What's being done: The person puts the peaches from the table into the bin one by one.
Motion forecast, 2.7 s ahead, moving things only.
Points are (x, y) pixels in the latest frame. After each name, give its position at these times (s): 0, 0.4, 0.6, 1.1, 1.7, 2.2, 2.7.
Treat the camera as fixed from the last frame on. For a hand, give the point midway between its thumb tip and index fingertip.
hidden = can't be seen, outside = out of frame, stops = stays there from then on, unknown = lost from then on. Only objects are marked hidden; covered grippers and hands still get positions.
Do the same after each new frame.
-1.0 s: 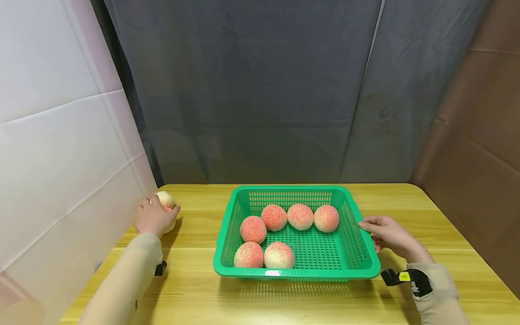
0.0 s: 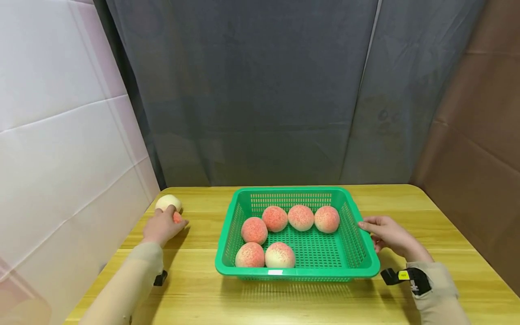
reddish pink peach: (171, 223) (169, 224) (170, 223) (171, 220) (174, 214) (175, 208) (190, 196)
left hand: (172, 215) (171, 218) (171, 218) (173, 215) (175, 210) (177, 204) (191, 191)

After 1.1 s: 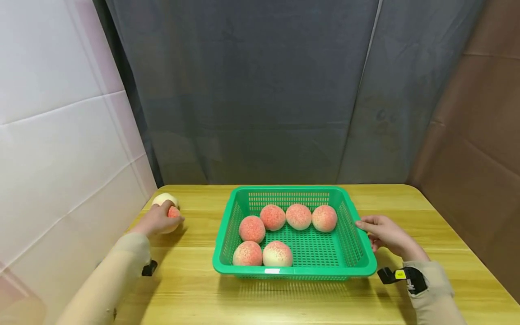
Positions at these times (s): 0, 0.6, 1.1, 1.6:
reddish pink peach: (168, 218) (171, 212) (173, 206) (187, 194)
left hand: (171, 213) (173, 208) (175, 202) (189, 190)

